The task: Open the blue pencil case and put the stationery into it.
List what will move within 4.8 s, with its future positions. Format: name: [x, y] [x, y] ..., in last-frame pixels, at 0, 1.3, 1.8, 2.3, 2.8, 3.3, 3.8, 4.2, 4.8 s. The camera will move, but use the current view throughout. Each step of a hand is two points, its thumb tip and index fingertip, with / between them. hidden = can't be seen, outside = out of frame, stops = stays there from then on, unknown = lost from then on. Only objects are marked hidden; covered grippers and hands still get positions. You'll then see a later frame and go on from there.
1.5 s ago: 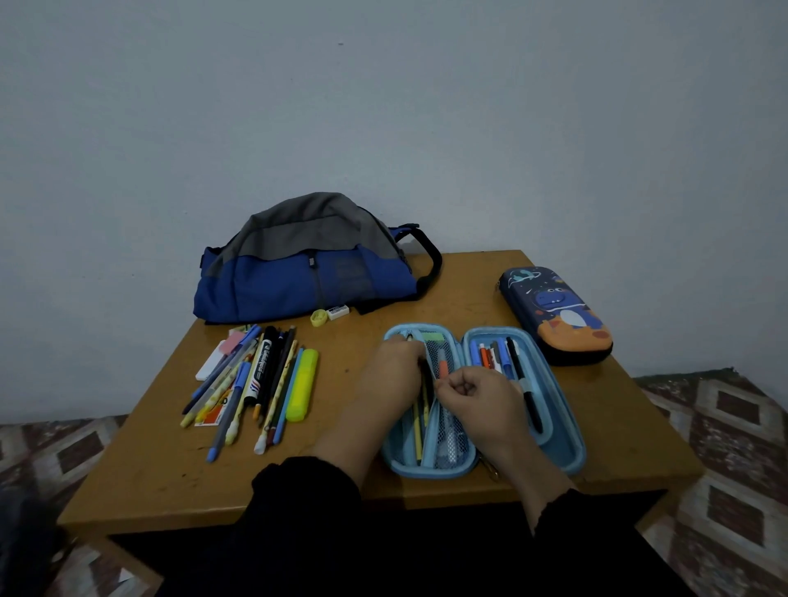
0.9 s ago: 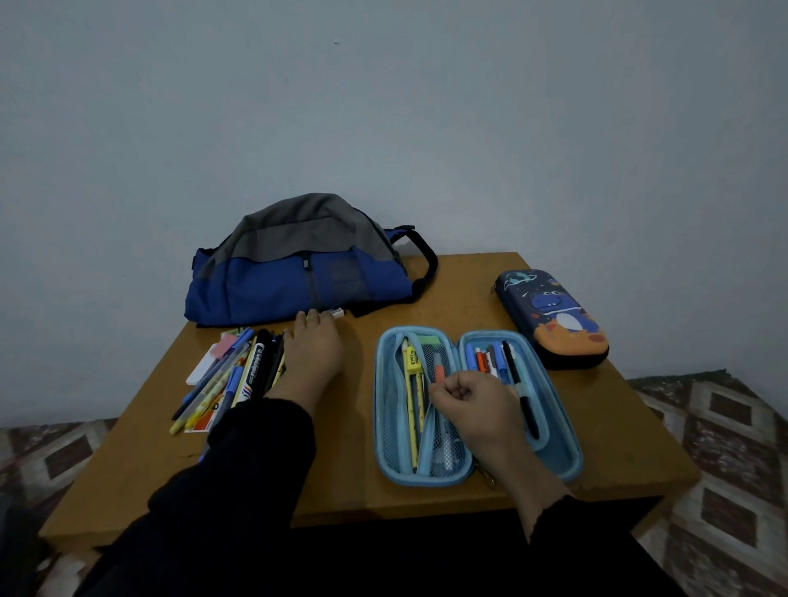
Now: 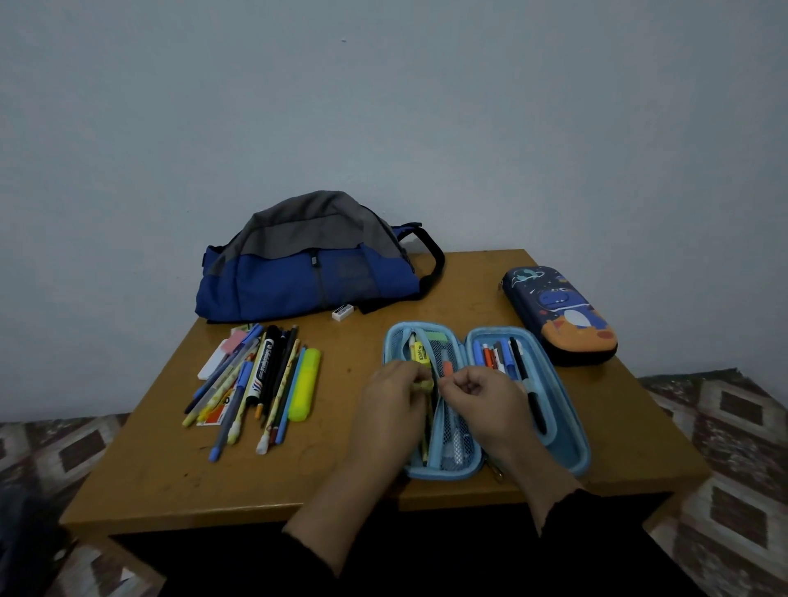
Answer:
round yellow sharpener: [426, 385] [419, 378] [417, 375] [416, 375] [415, 375] [416, 399] [416, 391] [417, 380] [417, 379]
left hand: [422, 382]/[431, 372] [411, 384]/[407, 396] [406, 384]/[394, 373] [411, 379]/[405, 390] [397, 381]/[413, 361] [395, 387]/[416, 384] [410, 374]/[415, 375] [422, 382]/[418, 359] [418, 373]/[414, 383]

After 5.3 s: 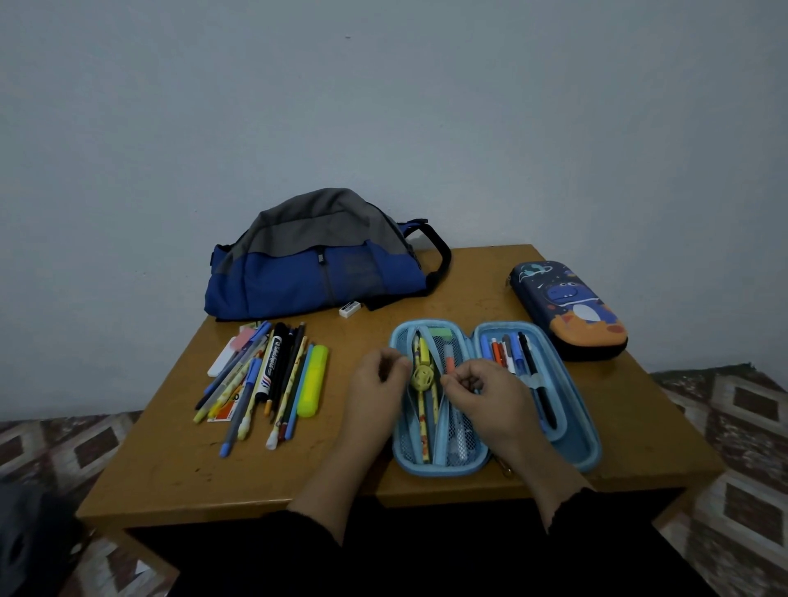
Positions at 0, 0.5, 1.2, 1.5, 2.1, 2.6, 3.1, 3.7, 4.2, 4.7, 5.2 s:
small white eraser: [350, 309] [362, 322] [381, 343] [395, 362] [429, 407] stops
light blue pencil: [298, 393] [298, 393] [298, 393] [298, 393] [298, 393] [298, 393] [298, 393] [305, 365] [310, 356] [413, 389] [431, 415]
left hand: [407, 354]/[410, 356] [355, 330]/[352, 296] [383, 339]/[376, 342] [437, 380]/[431, 391] [413, 384]/[411, 376] [395, 371]/[400, 372] [286, 399]/[291, 385] [293, 401]/[281, 387] [296, 402]/[280, 376] [418, 375]/[409, 387] [431, 372]/[432, 351]

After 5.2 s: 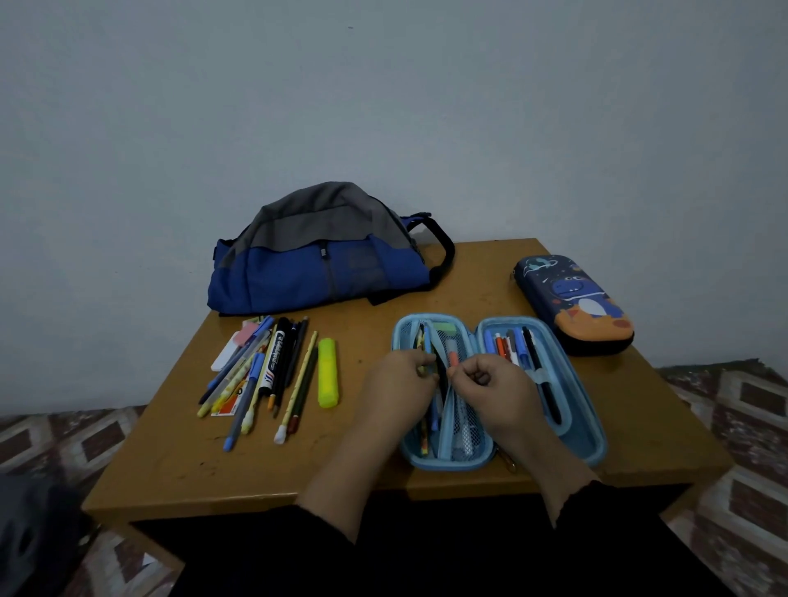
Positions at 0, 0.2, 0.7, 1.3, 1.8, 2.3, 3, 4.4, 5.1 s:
left hand: [434, 366]/[435, 346] [436, 369]/[441, 355] [436, 379]/[438, 357] [431, 399]/[436, 364] [436, 413]/[438, 381] [429, 419]/[428, 406] [422, 434]/[420, 420] [433, 430]/[416, 400] [398, 353]/[405, 334]
right hand: [450, 365]/[459, 389] [449, 366]/[457, 387] [450, 366]/[459, 389] [448, 367]/[461, 389] [448, 363]/[460, 391] [443, 372]/[444, 380] [424, 396]/[427, 387] [438, 377]/[436, 355] [435, 372]/[428, 356]

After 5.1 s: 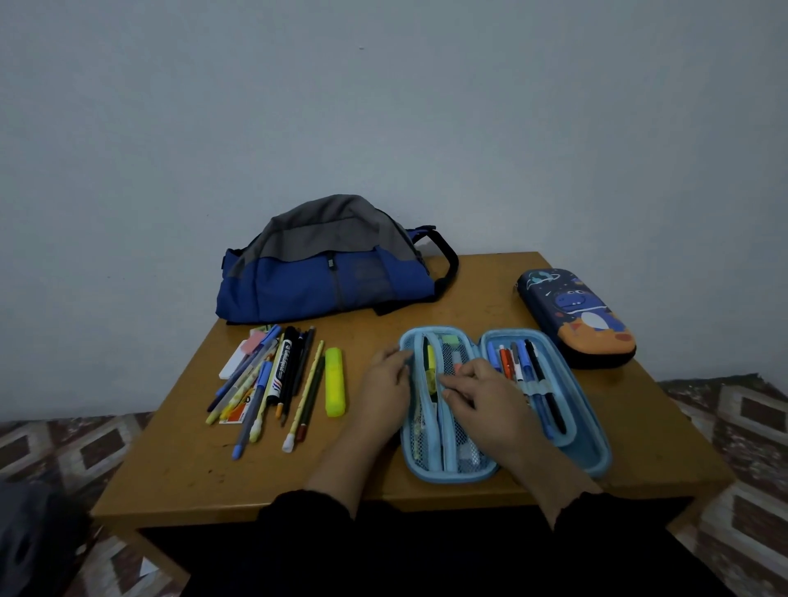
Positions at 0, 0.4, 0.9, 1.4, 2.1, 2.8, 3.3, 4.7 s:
blue space-themed pencil case: [496, 404] [493, 403] [482, 406] [460, 409] [488, 405] [496, 406] [499, 407] [483, 379]
left hand: [404, 363]/[411, 345] [402, 338]/[411, 323] [401, 342]/[412, 328] [397, 344]/[408, 329] [396, 346]/[408, 334] [398, 346]/[408, 333] [398, 345]/[391, 334] [447, 353]/[439, 321]
right hand: [442, 383]/[434, 366] [441, 360]/[435, 365] [433, 324]/[432, 334] [419, 326]/[430, 326] [431, 383]/[448, 378] [439, 441]/[452, 442] [572, 376]/[588, 386] [524, 361]/[509, 352]

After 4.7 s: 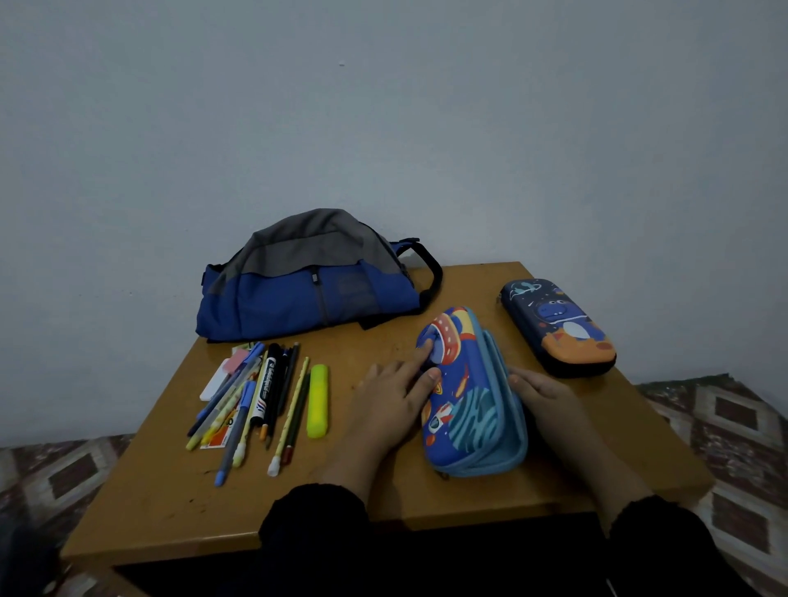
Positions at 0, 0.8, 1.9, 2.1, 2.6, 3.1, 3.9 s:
blue space-themed pencil case: [470, 393] [458, 376] [401, 350] [401, 354] [432, 374] [434, 396] [429, 440]
left hand: [434, 367]/[425, 335] [442, 348]/[436, 351] [391, 321]/[382, 339] [389, 325]/[384, 341] [419, 341]/[415, 351] [434, 357]/[435, 369] [436, 400]/[451, 405]
right hand: [510, 373]/[495, 364] [493, 359]/[480, 353] [431, 413]/[437, 424] [465, 407]/[468, 416] [487, 366]/[491, 372] [505, 328]/[501, 335] [486, 346]/[482, 346]

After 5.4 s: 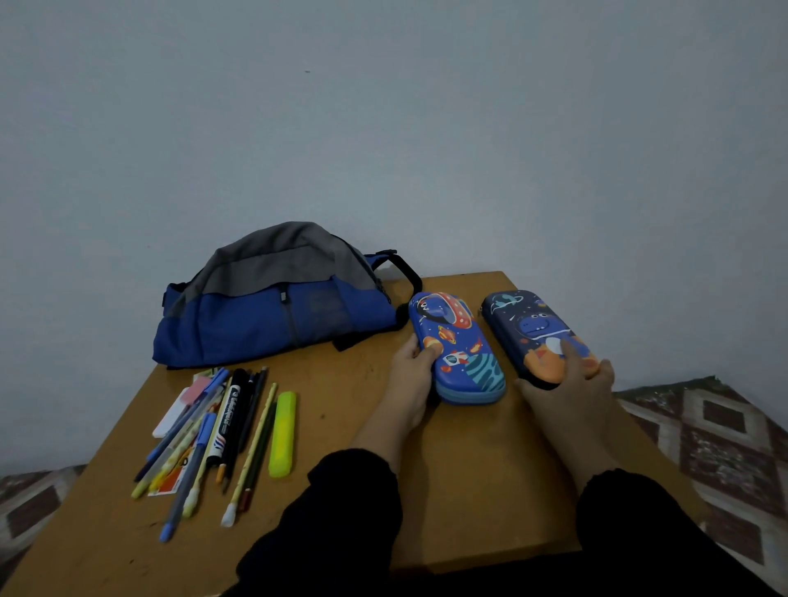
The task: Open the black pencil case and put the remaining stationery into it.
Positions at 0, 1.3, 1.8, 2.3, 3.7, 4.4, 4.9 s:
blue space-themed pencil case: [457, 346] [404, 382] [404, 382] [404, 382] [404, 382] [404, 382] [444, 352]
black dinosaur pencil case: [539, 337] [392, 415] [403, 446] [408, 450] [321, 396] [342, 391] [360, 393]
left hand: [441, 343]/[440, 329] [379, 386]/[385, 380] [392, 408]/[397, 399] [397, 415]/[404, 401] [323, 388]/[327, 381] [326, 386]/[339, 382] [340, 382]/[350, 383]
right hand: [517, 377]/[567, 339] [383, 484]/[432, 415] [360, 345]/[370, 318] [380, 321]/[386, 325] [384, 449]/[381, 478] [368, 462]/[382, 481] [438, 385]/[489, 340]

